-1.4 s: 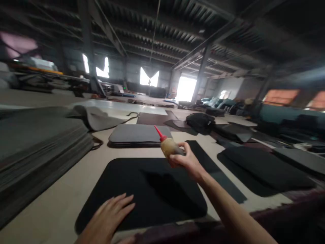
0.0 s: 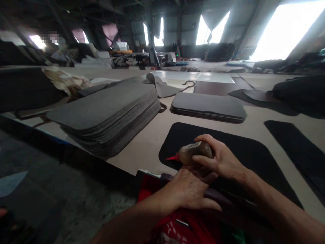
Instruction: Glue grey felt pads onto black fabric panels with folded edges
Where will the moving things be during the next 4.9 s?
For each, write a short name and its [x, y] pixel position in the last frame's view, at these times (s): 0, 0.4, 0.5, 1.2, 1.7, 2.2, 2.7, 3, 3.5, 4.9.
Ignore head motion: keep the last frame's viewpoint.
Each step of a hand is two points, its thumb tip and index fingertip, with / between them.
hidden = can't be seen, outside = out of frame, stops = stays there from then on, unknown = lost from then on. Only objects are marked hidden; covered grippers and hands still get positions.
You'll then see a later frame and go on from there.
glue bottle with red nozzle: [193, 153] [191, 153] [190, 153] [185, 145] [185, 124] [187, 113] [189, 131] [187, 128] [186, 120] [187, 115]
left hand: [223, 212]/[224, 169] [224, 211]/[223, 171] [223, 211]/[222, 171] [228, 212]/[220, 173] [229, 209]/[221, 172] stops
right hand: [194, 156]/[194, 144] [192, 155]/[193, 146] [192, 154]/[193, 147] [188, 146]/[187, 140] [186, 126]/[186, 121] [186, 116]/[187, 112] [191, 134]/[190, 127] [188, 130]/[186, 123] [188, 123]/[186, 117] [188, 117]/[188, 112]

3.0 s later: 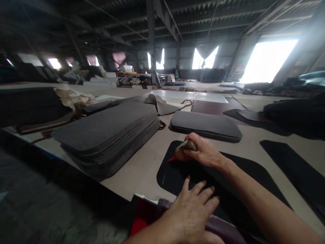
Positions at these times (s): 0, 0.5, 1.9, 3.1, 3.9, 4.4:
glue bottle with red nozzle: [184, 150] [184, 142] [185, 136] [279, 159] outside [296, 167]
right hand: [186, 151]/[185, 144] [186, 143]/[184, 137] [186, 137]/[186, 132] [280, 158]/[280, 151] outside [301, 169]/[301, 160]

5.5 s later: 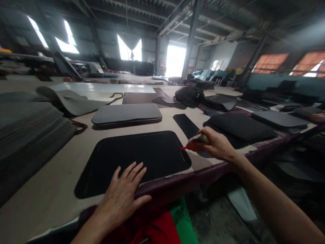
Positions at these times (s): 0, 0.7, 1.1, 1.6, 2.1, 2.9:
glue bottle with red nozzle: [197, 143] [204, 156] [187, 155] [160, 157] [127, 163] [108, 169]
left hand: [149, 194]/[147, 169] [149, 194]/[147, 170] [149, 196]/[147, 169] [74, 185]/[82, 176] [71, 187]/[81, 176] [72, 187]/[82, 175]
right hand: [198, 144]/[198, 137] [210, 158]/[206, 149] [192, 159]/[187, 149] [166, 158]/[160, 149] [133, 163]/[128, 155] [111, 169]/[106, 162]

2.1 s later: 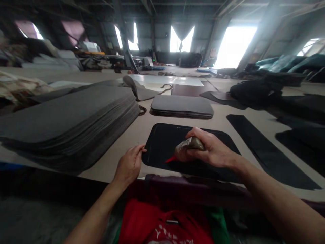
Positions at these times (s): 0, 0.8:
glue bottle with red nozzle: [187, 149] [171, 149]
right hand: [192, 151]/[188, 142] [174, 150]/[171, 142]

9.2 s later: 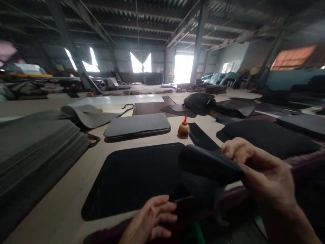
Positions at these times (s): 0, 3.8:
long black fabric strip: [206, 173] [141, 194]
right hand: [229, 162]/[236, 169] [195, 171]/[200, 169]

